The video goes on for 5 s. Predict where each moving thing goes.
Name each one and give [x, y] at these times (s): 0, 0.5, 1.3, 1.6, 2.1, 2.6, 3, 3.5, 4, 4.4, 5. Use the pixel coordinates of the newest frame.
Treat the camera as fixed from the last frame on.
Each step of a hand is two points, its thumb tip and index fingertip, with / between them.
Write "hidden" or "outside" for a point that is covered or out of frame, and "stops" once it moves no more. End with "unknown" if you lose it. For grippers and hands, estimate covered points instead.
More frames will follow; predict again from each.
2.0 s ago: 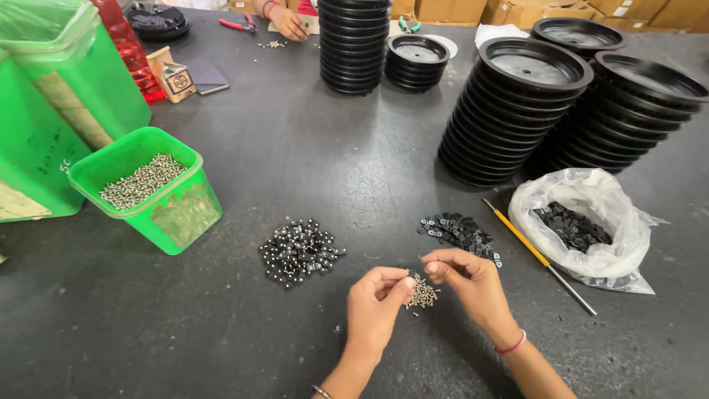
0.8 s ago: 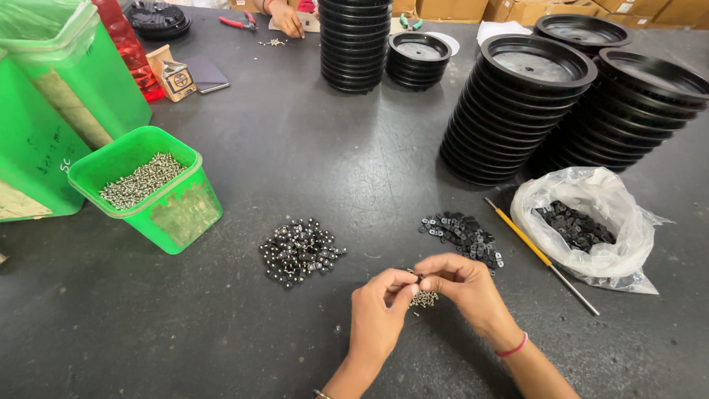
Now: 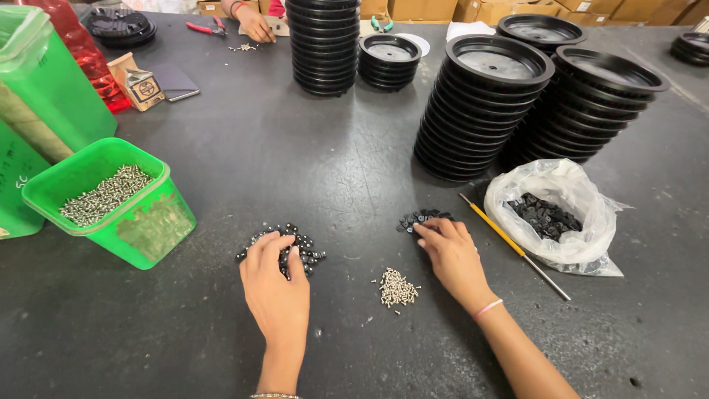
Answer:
small black plastic clip: hidden [387, 263] [376, 261] [370, 257] [375, 259] [382, 265] [385, 269] [388, 271] [393, 272] [390, 268] [384, 266]
left hand: [295, 252]/[289, 240] [382, 273]/[376, 264] [369, 264]/[372, 261] [363, 263]/[364, 260] [368, 264]/[368, 263] [374, 268]/[375, 267] [379, 272]/[382, 271] [382, 274]/[385, 273] [387, 276]/[387, 273] [385, 274]/[385, 269] [381, 271]/[380, 263]
right hand: [421, 242]/[416, 226] [404, 268]/[397, 258] [394, 276]/[395, 266] [410, 263]/[406, 254] [408, 277]/[400, 267] [408, 265]/[404, 260] [409, 270]/[403, 260] [399, 274]/[394, 267] [403, 275]/[394, 267] [420, 265]/[413, 254] [410, 265]/[409, 259]

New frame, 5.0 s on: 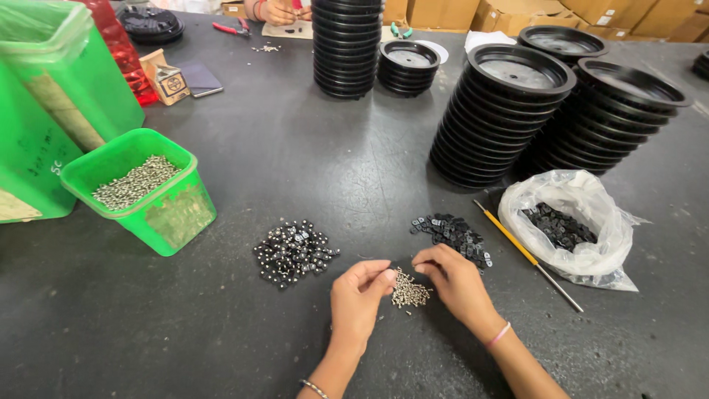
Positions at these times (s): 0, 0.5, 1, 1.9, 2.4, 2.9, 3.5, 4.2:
small black plastic clip: [394, 267] [401, 271] [409, 275] hidden hidden hidden hidden hidden
small black plastic clip: hidden hidden hidden [435, 273] [407, 283] [394, 271] [396, 273] [423, 265]
left hand: [391, 272]/[390, 264] [401, 279]/[399, 272] [408, 282]/[407, 276] [357, 263]/[354, 254] [407, 289]/[402, 278] [391, 276]/[388, 271] [393, 279]/[390, 271] [419, 274]/[418, 268]
right hand: [420, 268]/[419, 262] [411, 275]/[412, 267] [417, 276]/[411, 271] [442, 277]/[442, 270] [420, 288]/[415, 279] [435, 295]/[430, 291] [431, 293]/[424, 282] [430, 253]/[426, 246]

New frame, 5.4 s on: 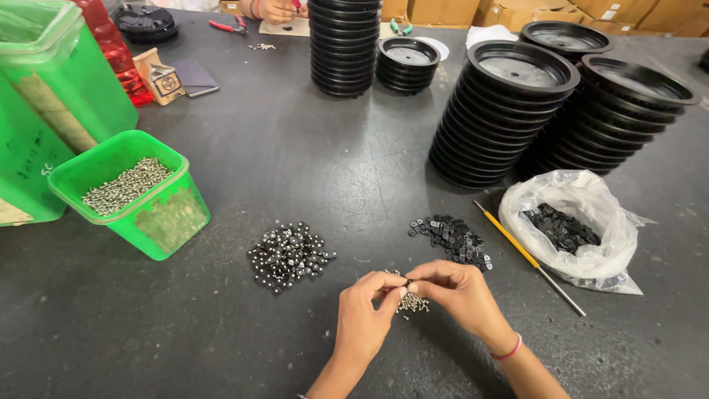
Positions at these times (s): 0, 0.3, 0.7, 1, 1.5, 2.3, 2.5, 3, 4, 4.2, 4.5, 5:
small black plastic clip: [407, 283] [409, 279] [382, 266] [397, 277] [404, 282] [90, 158] hidden hidden hidden hidden hidden hidden
small black plastic clip: hidden hidden hidden hidden hidden hidden hidden [443, 269] [400, 267] [401, 268] [404, 272] [408, 273]
left hand: [401, 289]/[401, 282] [404, 286]/[405, 277] [383, 274]/[386, 267] [396, 282]/[394, 273] [401, 288]/[401, 282] [100, 189]/[99, 182] [96, 201]/[87, 190] [386, 264]/[384, 255] [394, 273]/[392, 266] [398, 274]/[396, 267] [401, 277]/[398, 272] [406, 280]/[405, 272]
right hand: [415, 288]/[410, 279] [424, 282]/[418, 269] [428, 289]/[423, 280] [420, 279]/[418, 270] [415, 284]/[413, 279] [461, 240]/[461, 230] [449, 254]/[450, 247] [444, 271]/[445, 262] [417, 276]/[415, 267] stops

